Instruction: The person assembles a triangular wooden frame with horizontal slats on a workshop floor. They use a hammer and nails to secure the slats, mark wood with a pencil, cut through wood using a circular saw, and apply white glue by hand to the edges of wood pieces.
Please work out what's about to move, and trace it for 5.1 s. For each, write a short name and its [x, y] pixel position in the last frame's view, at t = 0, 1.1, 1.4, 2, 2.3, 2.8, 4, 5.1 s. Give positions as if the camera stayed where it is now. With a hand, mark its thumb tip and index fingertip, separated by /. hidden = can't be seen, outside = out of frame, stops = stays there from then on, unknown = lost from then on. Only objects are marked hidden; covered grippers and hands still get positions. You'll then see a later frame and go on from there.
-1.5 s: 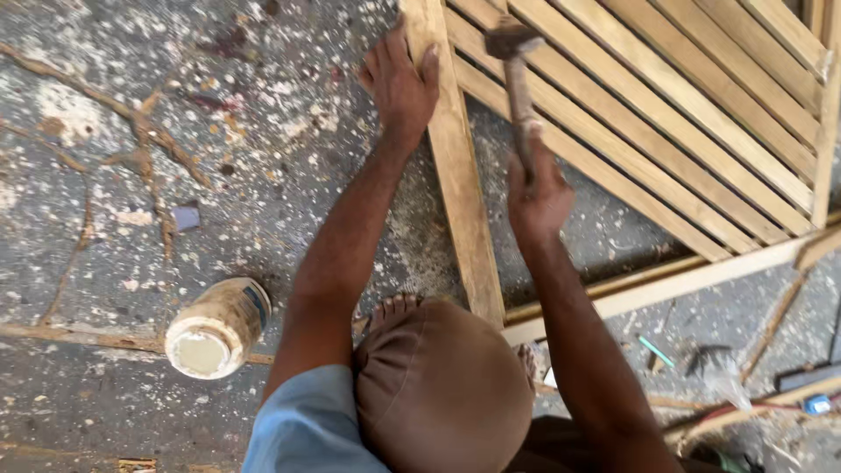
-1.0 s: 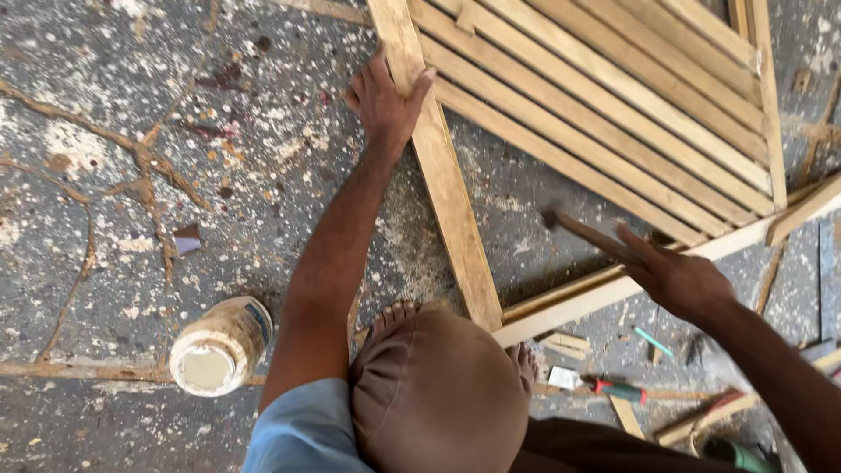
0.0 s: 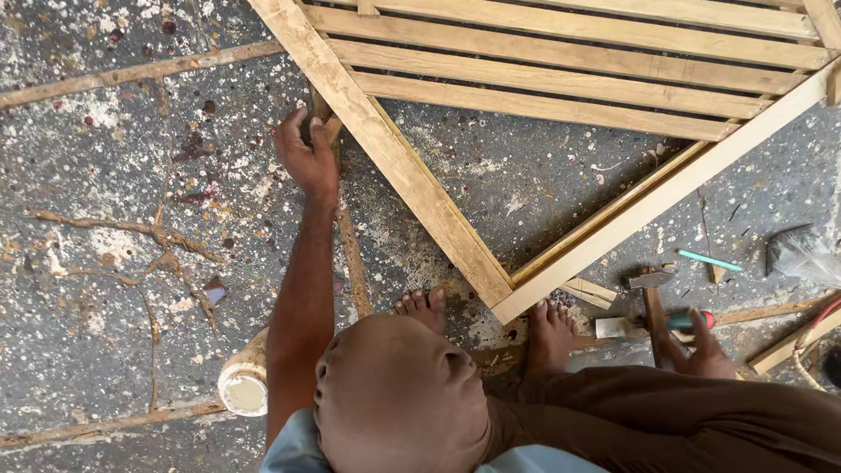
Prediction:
slatted wooden frame: [552, 79] [516, 77] [522, 56] [522, 56] [522, 56] [522, 56] [549, 48] [511, 47]
short orange-brown wood block: [323, 124] [334, 131] [333, 129] [336, 126] [339, 125] [341, 129] [328, 125] [299, 168]
left hand: [316, 113]/[304, 102] [355, 133]/[344, 129] [357, 133]/[344, 125] [356, 129]/[345, 119] [357, 128]/[346, 118] [368, 136]/[343, 118] [329, 134]/[319, 125] [392, 203]/[376, 180]
right hand: [663, 333]/[693, 302] [365, 134]/[375, 75] [371, 129]/[377, 83] [396, 57]/[392, 32] [371, 13]/outside [588, 159]/[556, 133] [519, 286]/[494, 263] [476, 273]/[448, 239]

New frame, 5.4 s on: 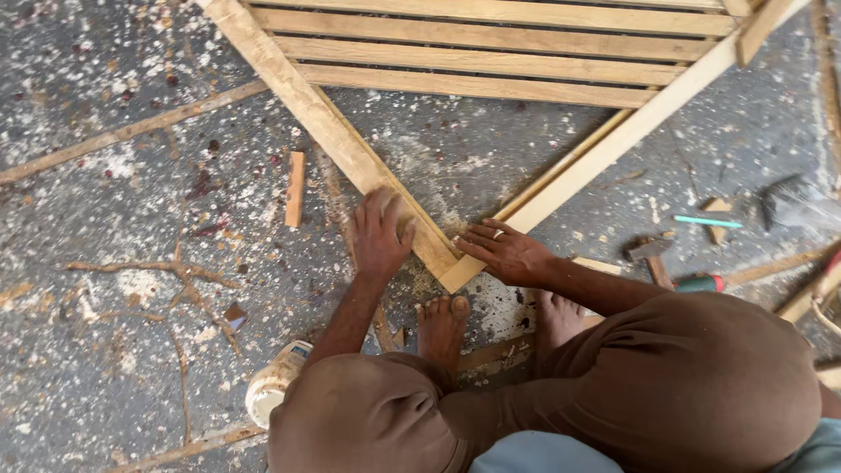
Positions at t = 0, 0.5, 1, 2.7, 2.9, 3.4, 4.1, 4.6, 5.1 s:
long loose wooden slat: [762, 29] [762, 29] outside hidden hidden [695, 113] [566, 114] [548, 158] [515, 135]
left hand: [411, 220]/[395, 196] [426, 217]/[418, 201] [419, 222]/[410, 208] [499, 246]/[497, 236] [500, 246]/[497, 236] [501, 225]/[501, 216] [490, 215]/[480, 188] [470, 175]/[480, 146] [444, 163]/[436, 126]
right hand: [483, 272]/[458, 241] [667, 107]/[685, 60] [725, 36]/[778, 21] outside/[821, 111] outside/[821, 110] [595, 182]/[598, 148] [591, 181]/[607, 141] [683, 163]/[689, 139] [603, 181]/[610, 154]

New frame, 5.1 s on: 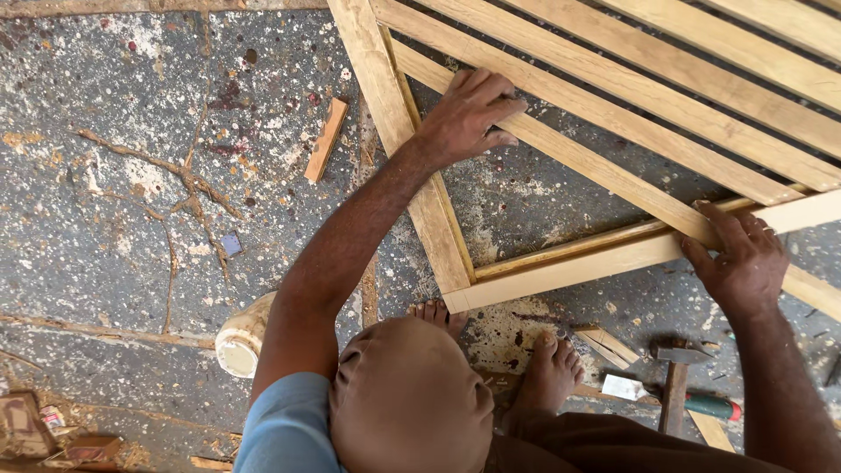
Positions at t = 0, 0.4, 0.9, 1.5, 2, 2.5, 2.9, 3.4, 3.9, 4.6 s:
long loose wooden slat: [615, 180] [599, 160] [606, 161] [613, 163] [622, 173] [629, 176] [611, 160] [627, 163] [638, 171] [642, 161]
left hand: [514, 151]/[523, 105] [510, 147]/[516, 102] [512, 142]/[514, 99] [512, 143]/[516, 101] [502, 144]/[498, 104] [475, 125]/[475, 86] [483, 126]/[485, 85] [483, 119]/[483, 80] [471, 117]/[474, 80] [323, 117]/[300, 96]
right hand: [683, 238]/[709, 214] [691, 231]/[710, 201] [695, 232]/[715, 213] [689, 224]/[713, 207] [698, 233]/[750, 201] [703, 230]/[745, 208] [723, 230]/[759, 215] [723, 222]/[760, 207] [706, 229]/[749, 195] [694, 213]/[731, 173]

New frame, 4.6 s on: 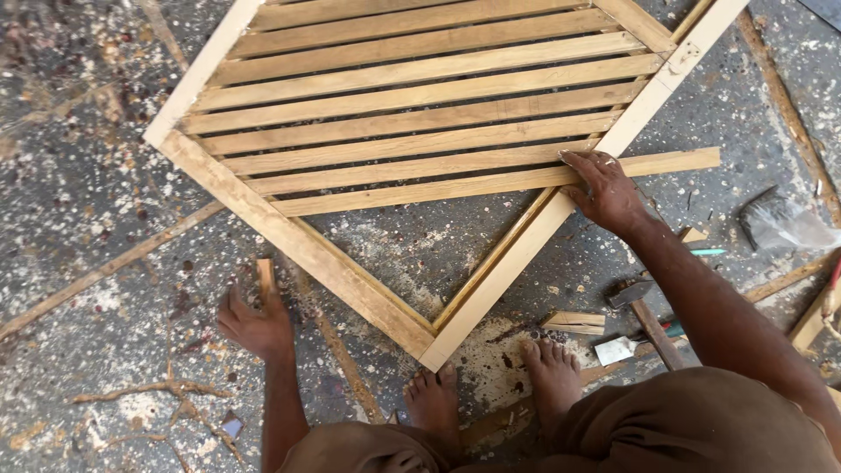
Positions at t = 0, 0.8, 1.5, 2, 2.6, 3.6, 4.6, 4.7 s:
long loose wooden slat: [499, 183] [469, 183] [469, 183] [485, 174] [503, 185] [494, 160] [496, 157] [481, 158]
small wooden spacer piece: [692, 235] [692, 235] [660, 158] [629, 86] [283, 198] stops
left hand: [263, 285]/[238, 281] [259, 309]/[249, 303] [283, 282]/[254, 277] [414, 204]/[393, 174] [402, 211]/[396, 185] [418, 206]/[409, 186] [410, 205]/[402, 178] [409, 205]/[401, 179]
right hand: [565, 193]/[564, 154] [735, 167]/[737, 156] [694, 224]/[697, 216] [651, 86]/[651, 82] [307, 191]/[293, 179] [310, 191]/[291, 185] stops

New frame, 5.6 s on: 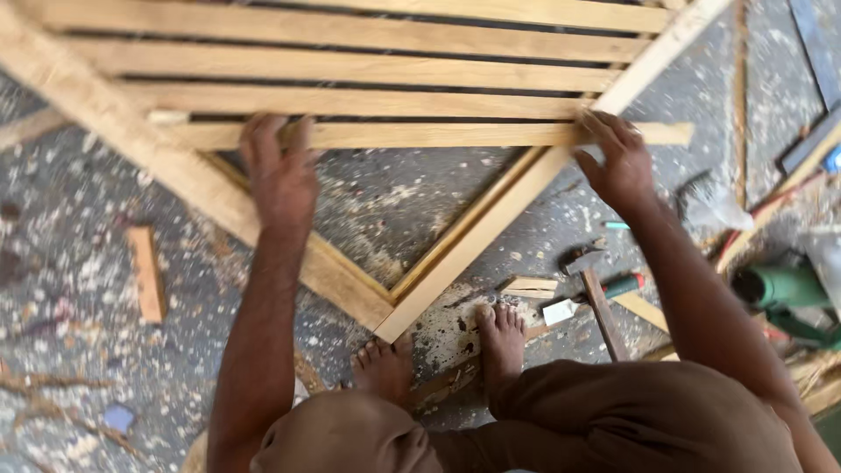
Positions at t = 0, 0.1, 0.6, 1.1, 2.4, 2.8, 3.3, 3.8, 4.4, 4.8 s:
long loose wooden slat: [434, 134] [431, 133] [426, 149] [446, 147] [431, 148] stops
small wooden spacer piece: hidden hidden hidden hidden hidden [635, 252] [556, 132] [541, 139] stops
left hand: [317, 142]/[310, 119] [310, 154]/[302, 125] [322, 171]/[288, 132] [444, 161]/[433, 122] [431, 166]/[437, 132] [443, 165]/[447, 134] [455, 174]/[458, 140] [458, 171]/[464, 140] [457, 167]/[461, 135] [451, 165]/[458, 133]
right hand: [579, 153]/[588, 118] [569, 148]/[579, 118] [553, 158]/[558, 134] [564, 153]/[566, 141] [612, 249]/[619, 248] [623, 246]/[634, 238] [561, 137]/[562, 130] [550, 143]/[543, 135] [543, 130]/[540, 122] [549, 136]/[547, 121]

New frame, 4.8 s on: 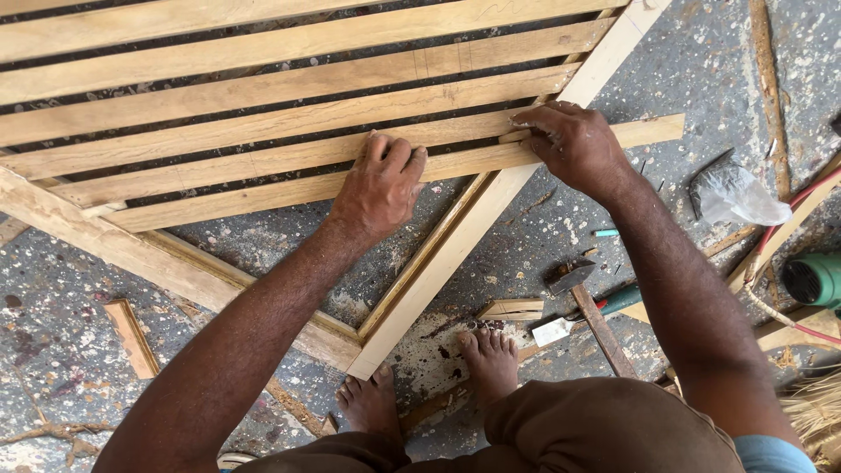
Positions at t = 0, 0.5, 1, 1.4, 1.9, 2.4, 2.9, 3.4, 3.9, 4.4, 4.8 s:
long loose wooden slat: [394, 173] [400, 172] [397, 176] [396, 189] [397, 193] [402, 191] [397, 185] [381, 178] [399, 173] [410, 182] [413, 180]
teal pencil: [606, 233] [606, 233] [606, 233] [606, 233] [606, 233] [606, 233] [606, 233] [606, 233] [645, 231] [561, 200] [553, 205]
left hand: [421, 184]/[421, 150] [415, 189]/[416, 151] [418, 193]/[418, 156] [422, 202]/[422, 168] [422, 208]/[423, 175] [423, 211]/[419, 169] [502, 188]/[496, 157] [488, 177]/[486, 147] [490, 174]/[488, 146] [483, 186]/[488, 149] [478, 180]/[489, 147]
right hand: [523, 138]/[520, 120] [509, 168]/[507, 119] [519, 167]/[520, 127] [532, 156]/[544, 138] [527, 194]/[540, 141] [518, 188]/[533, 138] [516, 179]/[535, 125] [638, 201]/[637, 190] [613, 223]/[612, 222] [526, 200]/[528, 180] [519, 201]/[525, 185]

